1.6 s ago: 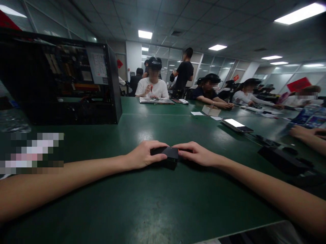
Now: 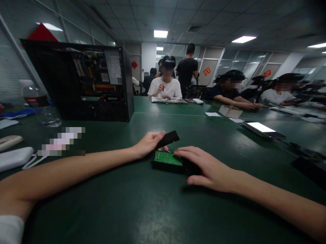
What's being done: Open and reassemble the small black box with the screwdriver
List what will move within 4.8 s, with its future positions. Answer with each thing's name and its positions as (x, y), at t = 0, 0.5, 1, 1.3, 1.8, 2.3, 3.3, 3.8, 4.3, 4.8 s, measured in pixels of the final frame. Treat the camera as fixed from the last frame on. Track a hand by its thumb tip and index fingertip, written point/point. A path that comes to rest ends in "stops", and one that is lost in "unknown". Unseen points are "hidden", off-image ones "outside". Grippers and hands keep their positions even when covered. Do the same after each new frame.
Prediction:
small black box with circuit board: (169, 162) (165, 164) (224, 116) (257, 132) (259, 137) (262, 143) hidden hidden hidden (264, 143)
flat black box lid: (167, 139) (168, 138) (169, 140) (168, 141) (169, 141) (169, 141) (169, 142) (169, 142) (169, 142) (171, 148)
left hand: (168, 131)/(168, 148) (173, 141)/(170, 145) (172, 141)/(171, 144) (171, 143)/(170, 145) (171, 144)/(170, 145) (172, 144)/(170, 145) (172, 145)/(171, 146) (172, 145)/(171, 146) (173, 145)/(171, 146) (171, 148)/(171, 150)
right hand: (185, 180)/(174, 155) (171, 175)/(165, 157) (225, 120)/(226, 110) (257, 128)/(263, 125) unknown

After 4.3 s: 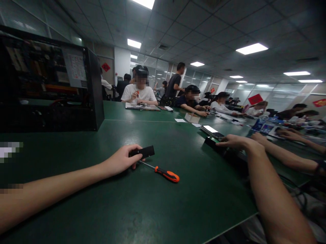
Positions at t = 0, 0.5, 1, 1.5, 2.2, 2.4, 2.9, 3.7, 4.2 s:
orange and black screwdriver: (162, 171) (162, 171) (162, 171) (162, 171) (162, 171) (160, 179) (157, 182) stops
flat black box lid: (143, 152) (144, 158) (147, 159) (168, 142) (215, 139) stops
left hand: (146, 156)/(145, 157) (144, 160)/(145, 162) (142, 162)/(143, 164) (144, 162)/(149, 154) (144, 164)/(150, 167) (143, 165)/(149, 168) (143, 167)/(149, 170) stops

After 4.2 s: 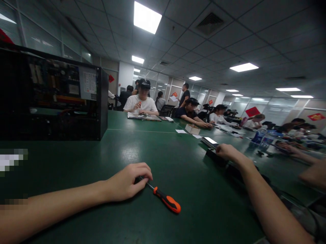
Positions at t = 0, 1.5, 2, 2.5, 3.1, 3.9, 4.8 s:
orange and black screwdriver: (161, 197) (148, 146) (150, 147) (152, 148) (160, 153) (172, 157) (172, 157)
small black box with circuit board: (235, 174) (173, 183) (145, 192) stops
flat black box lid: hidden (172, 177) (146, 187) stops
left hand: (147, 180)/(152, 184) (140, 153)/(142, 158) (142, 154)/(142, 158) (143, 156)/(143, 159) (148, 167)/(148, 167) (149, 193)/(162, 179) (151, 193)/(161, 180)
right hand: (214, 154)/(216, 153) (183, 187)/(182, 181) outside unknown

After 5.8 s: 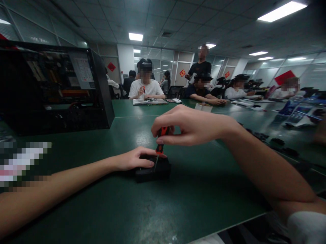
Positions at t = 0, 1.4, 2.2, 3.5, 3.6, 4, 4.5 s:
orange and black screwdriver: (160, 145) (193, 154) (196, 148) (173, 153) (173, 151) (169, 155) (167, 155)
left hand: (157, 166)/(166, 158) (162, 174)/(169, 160) (168, 177)/(169, 163) (159, 172)/(159, 160) stops
right hand: (159, 143)/(158, 141) (198, 155)/(192, 159) (199, 151)/(193, 152) (174, 154)/(169, 151) (175, 151)/(170, 149) (172, 158)/(165, 152) (169, 161)/(163, 155)

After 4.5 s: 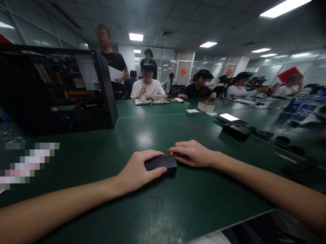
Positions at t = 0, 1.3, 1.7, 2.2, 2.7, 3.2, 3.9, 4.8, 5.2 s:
orange and black screwdriver: (172, 154) (173, 150) (166, 183) stops
small black box with circuit board: (161, 167) (158, 169) (157, 170) (213, 158) (270, 146) stops
flat black box lid: (161, 162) (146, 144) (146, 143) (151, 146) (159, 153) (164, 155) (202, 120) (268, 141) (270, 143)
left hand: (166, 169)/(168, 157) (146, 133)/(151, 143) (153, 141)/(154, 146) (157, 146)/(157, 148) (163, 156)/(161, 160) (161, 160)/(161, 157) (160, 161)/(165, 161) (158, 168)/(166, 172) (159, 168)/(167, 173)
right hand: (175, 159)/(168, 153) (175, 153)/(170, 151) (160, 183)/(148, 161) unknown

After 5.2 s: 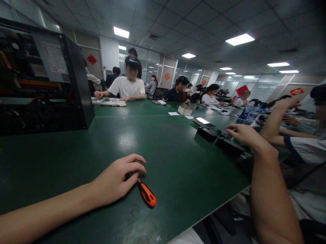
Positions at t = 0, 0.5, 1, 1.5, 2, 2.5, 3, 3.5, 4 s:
orange and black screwdriver: (144, 188) (144, 188) (144, 188) (144, 188) (143, 189) (146, 173) (133, 140) (150, 148) (162, 148)
small black box with circuit board: (207, 135) (207, 135) (207, 135) (207, 135) (207, 135) (198, 132) (128, 183) (135, 179) (138, 179)
flat black box lid: (208, 131) (208, 131) (208, 131) (208, 131) (208, 131) (199, 129) (127, 178) (136, 174) (138, 174)
left hand: (137, 173)/(145, 177) (139, 171)/(147, 173) (138, 173)/(148, 173) (133, 185)/(151, 175) (130, 181)/(148, 180) (135, 172)/(142, 173) (125, 151)/(130, 144) (139, 186)/(147, 165) (140, 186)/(146, 170)
right hand: (226, 132)/(226, 134) (216, 127)/(219, 138) (215, 127)/(215, 136) (213, 127)/(215, 138) (211, 131)/(214, 139) (195, 132)/(193, 128) (139, 179)/(133, 165) (160, 131)/(153, 141) (161, 126)/(158, 132)

